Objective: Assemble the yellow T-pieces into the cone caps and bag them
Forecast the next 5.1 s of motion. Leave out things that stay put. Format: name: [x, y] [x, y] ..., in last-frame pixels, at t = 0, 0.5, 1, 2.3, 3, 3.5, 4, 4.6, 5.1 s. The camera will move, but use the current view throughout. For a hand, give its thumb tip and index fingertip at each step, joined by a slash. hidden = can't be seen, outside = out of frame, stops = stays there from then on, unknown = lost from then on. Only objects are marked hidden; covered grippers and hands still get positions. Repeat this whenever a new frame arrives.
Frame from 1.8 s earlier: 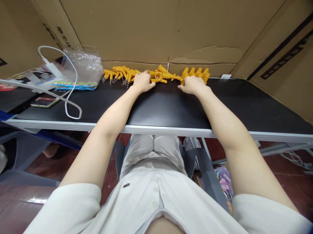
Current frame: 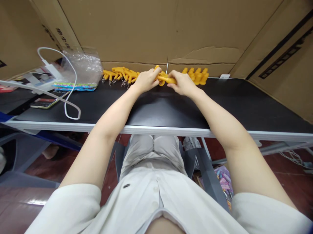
yellow T-handle corkscrew: [158, 75] [157, 79] [157, 76] [154, 76] [138, 63] [123, 65] [121, 68] [127, 68] [123, 70]
yellow cone cap: [170, 81] [168, 83] [168, 80] [169, 79] [207, 61] [203, 75] [204, 74] hidden hidden
left hand: [156, 82]/[161, 72] [155, 85]/[158, 76] [155, 83]/[158, 74] [153, 82]/[154, 72] [139, 65]/[138, 67] [138, 77]/[132, 66] [141, 72]/[127, 70] [139, 80]/[130, 67] [141, 80]/[135, 68]
right hand: [164, 84]/[165, 81] [164, 84]/[165, 85] [167, 83]/[167, 80] [167, 81]/[166, 79] [202, 65]/[208, 59] [190, 78]/[195, 78] [192, 75]/[195, 77] [184, 68]/[181, 70] [171, 82]/[169, 83]

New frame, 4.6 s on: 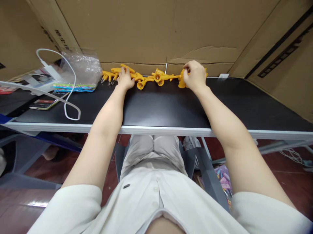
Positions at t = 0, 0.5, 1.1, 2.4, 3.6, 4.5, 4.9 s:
yellow T-handle corkscrew: hidden hidden hidden [156, 80] hidden [153, 72] [155, 76]
left hand: [138, 80]/[130, 67] [141, 80]/[134, 69] [146, 87]/[146, 82] [156, 88]/[158, 78] [137, 85]/[138, 78] [152, 77]/[156, 68] [152, 80]/[158, 72]
right hand: [183, 68]/[180, 70] [170, 82]/[168, 83] [170, 83]/[168, 83] [165, 72]/[169, 78] [165, 73]/[169, 73] [161, 79]/[164, 74] [158, 82]/[164, 81]

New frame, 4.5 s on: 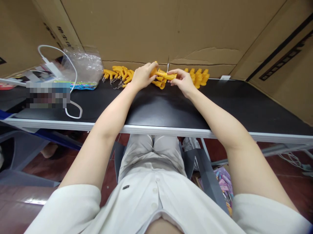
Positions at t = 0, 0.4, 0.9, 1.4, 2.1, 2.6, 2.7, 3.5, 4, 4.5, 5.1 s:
yellow T-handle corkscrew: [155, 72] [157, 76] [157, 77] [156, 77] [156, 78] [155, 77] [155, 77] [136, 62] [118, 61] [123, 67] [124, 69]
yellow cone cap: [171, 77] [171, 81] [169, 81] [170, 81] [170, 81] [170, 81] [170, 81] [172, 82] [172, 81] [177, 77] [212, 82]
left hand: [153, 77]/[158, 68] [153, 80]/[159, 72] [153, 81]/[159, 73] [154, 82]/[159, 72] [154, 83]/[160, 73] [154, 82]/[159, 72] [153, 82]/[159, 72] [142, 69]/[142, 65] [126, 64]/[126, 62] [137, 75]/[129, 68] [137, 69]/[129, 70]
right hand: [163, 79]/[166, 75] [160, 82]/[166, 81] [165, 83]/[165, 79] [164, 83]/[164, 79] [166, 84]/[164, 79] [166, 84]/[164, 78] [164, 84]/[163, 79] [168, 84]/[164, 79] [168, 83]/[165, 79] [172, 77]/[169, 73] [210, 79]/[216, 73]

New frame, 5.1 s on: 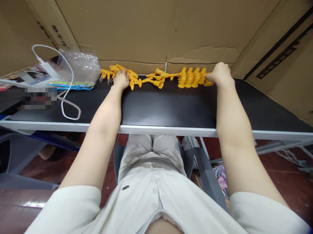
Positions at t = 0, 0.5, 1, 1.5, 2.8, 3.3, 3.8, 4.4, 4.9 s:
yellow T-handle corkscrew: hidden hidden hidden hidden [153, 67] [156, 69] [156, 71] [157, 77] [160, 78]
yellow cone cap: hidden hidden hidden hidden [169, 73] [170, 75] [170, 72] [172, 75] [176, 72]
left hand: [135, 68]/[127, 69] [131, 72]/[130, 72] [129, 71]/[129, 70] [137, 82]/[138, 80] [151, 74]/[155, 64] [154, 78]/[159, 66] [158, 76]/[161, 71] [161, 81]/[160, 78] [160, 84]/[159, 86]
right hand: [208, 78]/[214, 72] [205, 83]/[208, 77] [208, 79]/[211, 73] [195, 64]/[191, 63] [168, 75]/[166, 65] [167, 77]/[165, 73] [172, 70]/[168, 72] [168, 74]/[166, 71] [174, 64]/[170, 67]

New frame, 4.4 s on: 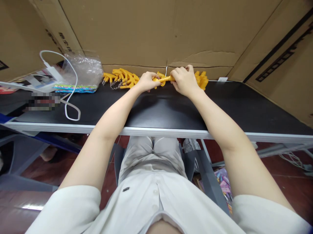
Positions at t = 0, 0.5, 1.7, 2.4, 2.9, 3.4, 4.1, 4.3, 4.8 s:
yellow T-handle corkscrew: [157, 80] [161, 81] [125, 69] hidden hidden hidden hidden hidden hidden
yellow cone cap: [172, 78] [176, 76] [188, 80] hidden hidden hidden hidden hidden hidden
yellow T-handle corkscrew: hidden hidden [152, 79] [152, 79] [152, 79] [154, 84] [152, 66] [149, 69] [152, 75]
yellow cone cap: hidden hidden [162, 82] [162, 82] [160, 82] [163, 87] [166, 69] [164, 70] [166, 75]
left hand: [161, 85]/[160, 81] [161, 87]/[160, 89] [138, 77]/[138, 68] [137, 81]/[135, 74] [138, 80]/[137, 76] [140, 86]/[138, 77] [151, 75]/[154, 61] [149, 76]/[152, 66] [151, 79]/[155, 70]
right hand: [169, 78]/[166, 75] [174, 68]/[170, 71] [177, 81]/[185, 78] [171, 80]/[171, 78] [159, 86]/[158, 79] [163, 89]/[163, 86] [166, 71]/[165, 67] [165, 73]/[162, 69] [167, 74]/[163, 70]

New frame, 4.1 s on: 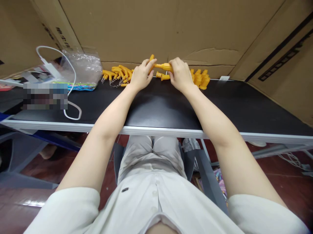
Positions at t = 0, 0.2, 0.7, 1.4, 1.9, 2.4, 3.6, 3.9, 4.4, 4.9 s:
yellow T-handle corkscrew: [153, 63] [149, 67] [153, 73] [154, 72] [154, 72] [151, 72] [125, 70] [125, 70] hidden hidden
yellow cone cap: [167, 66] [165, 68] [167, 73] [170, 68] [171, 68] [183, 59] [197, 82] hidden hidden hidden
left hand: [152, 73]/[155, 58] [149, 74]/[153, 64] [152, 77]/[155, 68] [153, 76]/[155, 68] [155, 75]/[156, 69] [147, 78]/[149, 73] [138, 77]/[133, 71] [138, 75]/[134, 68] [143, 78]/[138, 70] [146, 78]/[144, 67]
right hand: [167, 68]/[166, 65] [166, 71]/[163, 66] [168, 72]/[164, 68] [168, 65]/[163, 64] [172, 69]/[163, 67] [182, 62]/[178, 54] [168, 79]/[175, 76] [187, 68]/[186, 67] [170, 82]/[167, 75] [159, 81]/[161, 76]

